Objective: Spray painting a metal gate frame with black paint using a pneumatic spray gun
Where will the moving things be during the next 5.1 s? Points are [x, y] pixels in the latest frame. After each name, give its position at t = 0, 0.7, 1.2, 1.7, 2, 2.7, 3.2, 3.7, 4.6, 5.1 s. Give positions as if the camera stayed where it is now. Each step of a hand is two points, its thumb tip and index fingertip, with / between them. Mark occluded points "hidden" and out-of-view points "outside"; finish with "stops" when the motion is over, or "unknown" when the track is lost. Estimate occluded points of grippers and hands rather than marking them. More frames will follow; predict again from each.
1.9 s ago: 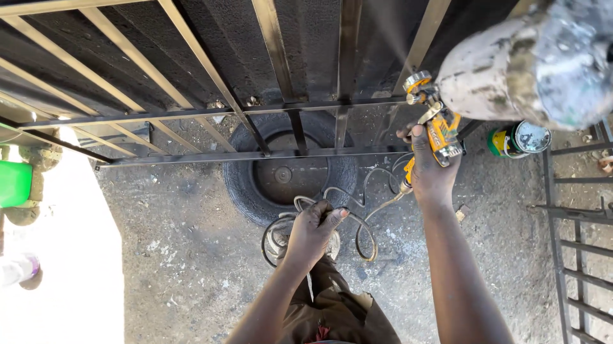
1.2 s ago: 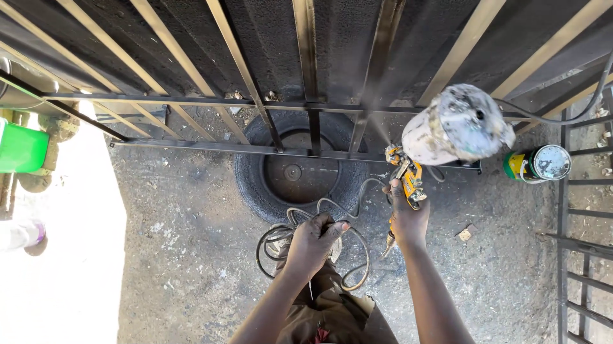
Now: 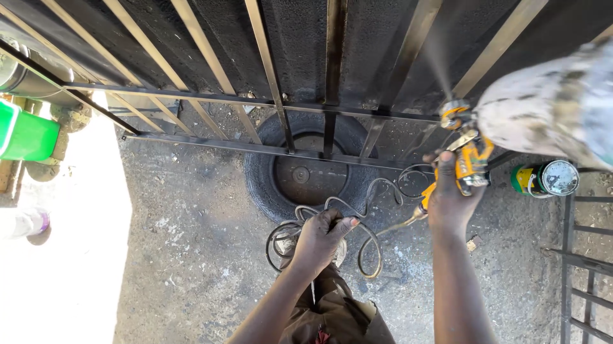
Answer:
orange spray gun with paint cup: [474, 141] [422, 182] [398, 198] [406, 198] [409, 195] [392, 203] [393, 203] [400, 202] [424, 152] outside
long gray air hose: [333, 215] [335, 224] [337, 222] [340, 222] [339, 220] [332, 221] [328, 214] [331, 217] [314, 208] [308, 203]
left hand: [354, 220]/[341, 235] [356, 234]/[338, 244] [356, 235]/[340, 242] [359, 234]/[348, 242] [359, 232]/[348, 240] [353, 234]/[340, 242] [350, 234]/[343, 241] [350, 229]/[338, 236] [340, 224]/[328, 232] [336, 215]/[325, 228]
right hand: [443, 152]/[448, 151] [409, 188]/[404, 192] [388, 204]/[384, 209] [392, 203]/[394, 202] [395, 196]/[398, 196] [382, 209]/[377, 215] [384, 209]/[378, 214] [387, 200]/[385, 205] [404, 163]/[395, 169] outside

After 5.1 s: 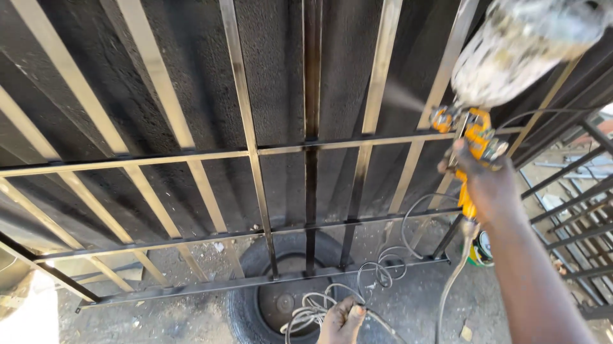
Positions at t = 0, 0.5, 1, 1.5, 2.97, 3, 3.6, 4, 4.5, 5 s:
orange spray gun with paint cup: [476, 122] [530, 68] [612, 114] outside [587, 143] [597, 139] outside outside [589, 106] [521, 166]
long gray air hose: [333, 300] [393, 297] [470, 258] [533, 143] [343, 159] [341, 153] [318, 126] [308, 118] [316, 116] [318, 123]
left hand: [362, 302]/[354, 321] [379, 308]/[380, 303] [462, 288]/[440, 261] [558, 150]/[511, 142] [342, 168]/[341, 204] [339, 164]/[339, 200] [316, 131]/[309, 168] [307, 128]/[300, 165] [317, 124]/[310, 159] [320, 132]/[321, 158]
right hand: [456, 142]/[454, 141] [510, 92]/[498, 103] [612, 126]/[577, 134] outside [572, 163]/[556, 177] [578, 158]/[564, 166] outside/[599, 120] outside/[593, 112] [564, 127]/[544, 151] [510, 186]/[506, 205]

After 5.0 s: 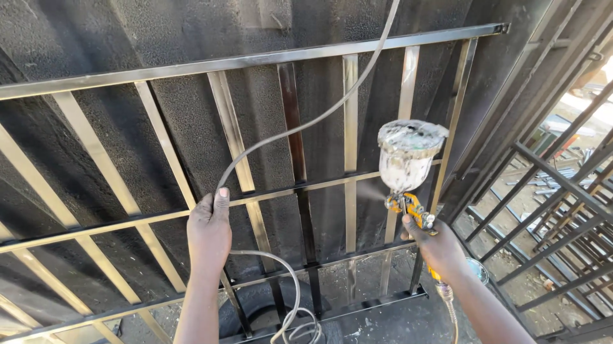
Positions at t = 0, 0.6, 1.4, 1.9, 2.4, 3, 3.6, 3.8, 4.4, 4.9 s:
orange spray gun with paint cup: [410, 201] [449, 155] [403, 273] [402, 264] [389, 288] [403, 262] [397, 317] [398, 326] [396, 325] [391, 329]
long gray air hose: [220, 185] [231, 186] [302, 226] [308, 232] [315, 251] [319, 261] [347, 262] [346, 266] [324, 293] [314, 309]
left hand: [222, 193]/[229, 215] [231, 195]/[238, 212] [306, 227]/[303, 252] [311, 234]/[306, 260] [319, 253]/[313, 279] [323, 264]/[322, 282] [351, 264]/[354, 281] [351, 268]/[355, 283] [335, 289]/[333, 304] [323, 309]/[321, 315]
right hand: [401, 221]/[408, 238] [431, 171]/[424, 178] [395, 286]/[393, 304] [390, 277]/[388, 276] [381, 302]/[387, 307] [389, 271]/[386, 272] [388, 328]/[389, 336] [392, 338]/outside [389, 331]/[386, 337] [382, 334]/outside

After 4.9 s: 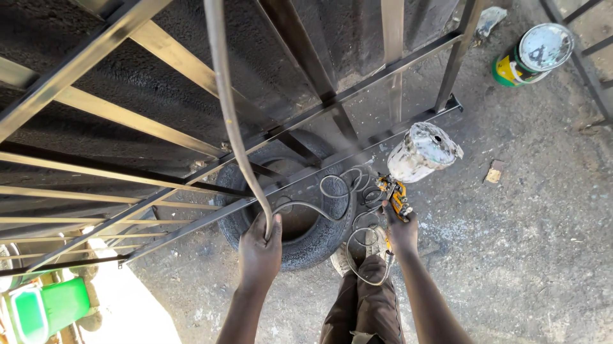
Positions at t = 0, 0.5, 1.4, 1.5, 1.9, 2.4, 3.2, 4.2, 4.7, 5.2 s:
orange spray gun with paint cup: [397, 189] [396, 193] [395, 185] [397, 185] [404, 164] [430, 130] [347, 161] hidden hidden hidden
long gray air hose: [268, 220] [281, 215] [277, 215] [276, 215] [279, 214] [236, 233] [186, 256] hidden hidden hidden
left hand: [280, 219]/[283, 221] [284, 224]/[285, 217] [282, 218]/[284, 216] [282, 218]/[284, 210] [279, 220]/[282, 229] [240, 235]/[244, 261] [191, 254]/[186, 288] unknown
right hand: [383, 201]/[386, 213] [381, 205]/[385, 205] [383, 196]/[381, 206] [384, 194]/[385, 202] [385, 179]/[379, 198] [401, 157]/[396, 155] [331, 187]/[337, 189] unknown

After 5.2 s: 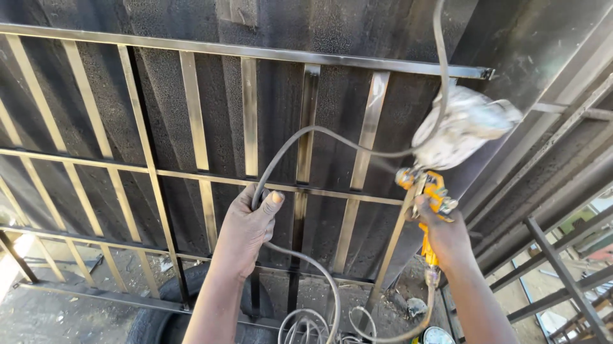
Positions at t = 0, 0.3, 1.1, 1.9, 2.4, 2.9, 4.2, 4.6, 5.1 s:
orange spray gun with paint cup: [433, 184] [465, 175] [441, 187] [452, 141] [404, 186] [381, 211] [404, 196] [393, 239] [410, 230]
long gray air hose: [259, 193] [337, 191] [241, 139] [208, 104] [228, 110] [221, 109] [244, 121] [261, 143] [259, 159]
left hand: [278, 187]/[272, 204] [335, 210]/[341, 216] [235, 147]/[253, 165] [204, 107]/[214, 125] [226, 112]/[231, 127] [218, 111]/[219, 129] [243, 124]/[247, 140] [257, 145]/[260, 163] [255, 161]/[257, 177]
right hand: [415, 194]/[413, 203] [449, 188]/[439, 189] [424, 202]/[423, 200] [426, 154]/[422, 161] [378, 196]/[387, 205] [367, 221]/[369, 234] [383, 206]/[384, 214] [379, 248]/[376, 259] [378, 239]/[383, 227]

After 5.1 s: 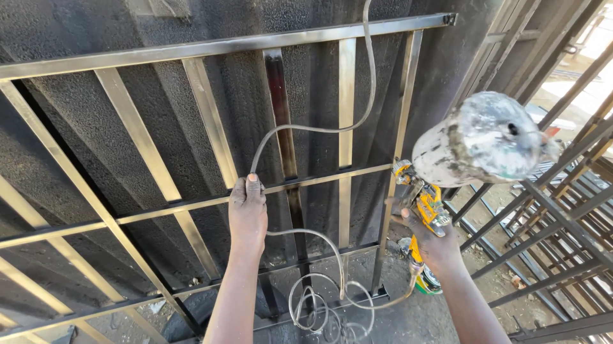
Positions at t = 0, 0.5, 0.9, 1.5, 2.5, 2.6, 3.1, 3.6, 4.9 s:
orange spray gun with paint cup: [429, 194] [396, 235] [390, 268] [406, 256] [382, 278] [378, 281] [369, 317] [371, 336] [384, 331]
long gray air hose: [253, 172] [252, 200] [267, 232] [285, 245] [290, 263] [292, 268] [308, 277] [314, 282] [330, 293]
left hand: [250, 175]/[258, 192] [250, 204]/[258, 220] [265, 236]/[270, 254] [283, 250]/[288, 265] [288, 265]/[290, 279] [290, 270]/[293, 281] [305, 278]/[306, 290] [311, 282]/[312, 296] [330, 293]/[329, 305]
right hand: [402, 213]/[401, 199] [385, 251]/[384, 250] [381, 284]/[380, 285] [394, 274]/[393, 275] [367, 287]/[363, 286] [364, 287]/[363, 286] [358, 328]/[358, 330] outside [374, 341]/outside

